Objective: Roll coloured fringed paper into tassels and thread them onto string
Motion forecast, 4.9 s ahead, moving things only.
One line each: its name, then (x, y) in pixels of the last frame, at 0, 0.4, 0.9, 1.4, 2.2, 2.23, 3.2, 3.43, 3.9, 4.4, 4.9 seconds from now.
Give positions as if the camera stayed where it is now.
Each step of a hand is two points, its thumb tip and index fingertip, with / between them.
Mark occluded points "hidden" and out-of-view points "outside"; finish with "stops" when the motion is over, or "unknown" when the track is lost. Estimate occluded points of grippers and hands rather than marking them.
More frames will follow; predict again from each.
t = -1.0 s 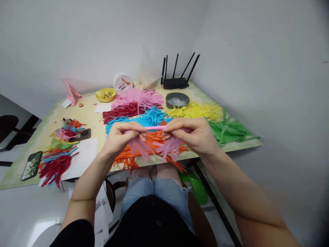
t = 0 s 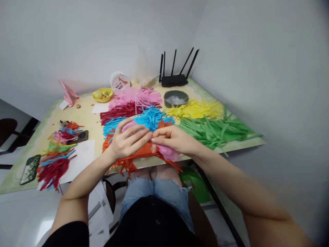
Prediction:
pink fringed paper tassel: (152, 139) (149, 131) (110, 121) (117, 132) (126, 136) (127, 135) (131, 155) (131, 157) (132, 158) (133, 162) (118, 174)
left hand: (144, 139)/(151, 138) (139, 122)/(143, 119) (99, 104)/(99, 106) (111, 116)/(109, 117) (127, 119)/(125, 121) (128, 118)/(127, 121) (136, 138)/(135, 140) (137, 139)/(136, 140) (138, 140)/(136, 139) (139, 145)/(137, 142) (117, 159)/(121, 159)
right hand: (151, 139)/(152, 144) (143, 121)/(141, 122) (167, 88)/(166, 90) unknown

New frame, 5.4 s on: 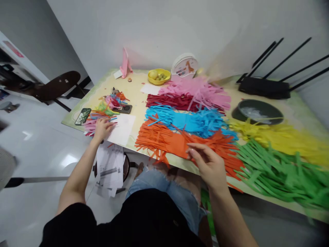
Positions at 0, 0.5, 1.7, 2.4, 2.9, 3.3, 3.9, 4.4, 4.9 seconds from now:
yellow fringed paper tassel: hidden hidden (294, 127) outside outside (247, 122) (243, 123) (245, 136) (233, 134)
left hand: (111, 123)/(110, 122) (187, 109)/(191, 107) (302, 126)/(288, 125) outside (294, 97)/(283, 96) (235, 117)/(219, 118) (205, 114)/(213, 118) (225, 128)/(210, 128) (220, 127)/(211, 126)
right hand: (192, 151)/(189, 147) outside/(323, 165) (305, 141)/(298, 141) (284, 139)/(289, 143) outside (277, 120)/(266, 122) (306, 142)/(262, 132) (293, 142)/(261, 120) (257, 133)/(250, 142)

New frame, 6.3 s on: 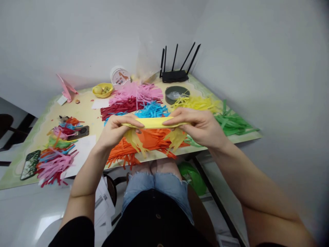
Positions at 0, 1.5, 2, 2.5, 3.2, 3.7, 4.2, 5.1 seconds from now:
yellow fringed paper tassel: (153, 123) (157, 126) (156, 125) (155, 128) (157, 131) (152, 122) (144, 111) (133, 122)
left hand: (137, 126)/(142, 128) (143, 129)/(148, 125) (144, 127)/(146, 124) (140, 134)/(143, 134) (143, 130)/(148, 131) (139, 122)/(143, 119) (124, 106)/(124, 106) (122, 117)/(119, 120)
right hand: (176, 124)/(164, 127) (171, 128)/(165, 128) (169, 125)/(165, 123) (172, 131)/(165, 133) (166, 133)/(156, 128) (143, 121)/(142, 126) (142, 100)/(138, 99) (178, 87)/(176, 86)

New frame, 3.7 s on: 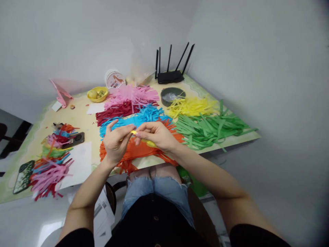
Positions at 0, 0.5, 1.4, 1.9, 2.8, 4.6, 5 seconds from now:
yellow fringed paper tassel: (142, 139) (135, 123) (125, 133) (131, 138) (119, 181) (39, 183) (53, 180)
left hand: (132, 132)/(136, 128) (116, 115)/(117, 114) (115, 126)/(112, 128) (135, 126)/(134, 127) (128, 149)/(126, 149) (66, 169)/(67, 163) (86, 160)/(87, 156)
right hand: (135, 134)/(135, 137) (135, 107)/(132, 105) (173, 89)/(172, 89) (137, 125)/(138, 123) (126, 151)/(128, 147) unknown

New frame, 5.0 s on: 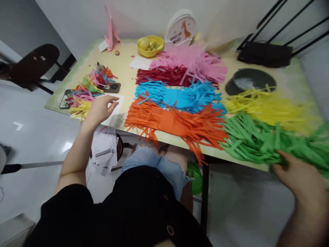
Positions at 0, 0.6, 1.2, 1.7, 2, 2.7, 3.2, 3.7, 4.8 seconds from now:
green fringed paper sheet: hidden (275, 132) (275, 132) (275, 132) (278, 129) (283, 117) (281, 30) (193, 95) (197, 90)
left hand: (118, 102)/(119, 100) (308, 153)/(298, 152) (303, 142)/(300, 139) (319, 156)/(310, 148) (322, 153)/(305, 146) outside outside (206, 78)/(212, 77) (208, 83)/(213, 66)
right hand: (271, 161)/(264, 150) (299, 159)/(300, 145) (320, 158)/(305, 150) (324, 153)/(312, 150) (325, 153)/(315, 148) (313, 155)/(301, 150) (313, 157)/(298, 153) (211, 92)/(217, 69) (250, 78)/(230, 81)

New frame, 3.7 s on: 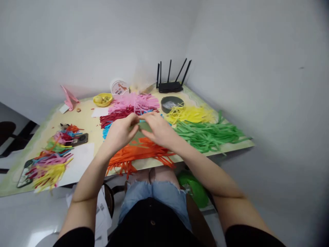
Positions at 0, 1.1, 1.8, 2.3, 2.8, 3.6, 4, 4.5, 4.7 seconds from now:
green fringed paper sheet: (141, 130) (140, 129) (144, 134) (144, 137) (143, 136) (145, 131) stops
left hand: (134, 126)/(137, 125) (125, 138)/(131, 122) (132, 139)/(132, 124) (121, 138)/(131, 134) (130, 137)/(131, 127) (124, 132)/(130, 130) (125, 140)/(130, 140) (136, 138)/(133, 142) (135, 137)/(132, 141)
right hand: (142, 132)/(137, 120) (149, 124)/(141, 127) (145, 127)/(141, 128) (148, 138)/(148, 139) (145, 135)/(144, 128) (155, 128)/(149, 129) (156, 132)/(150, 135) (153, 135)/(145, 133) (152, 133)/(150, 132)

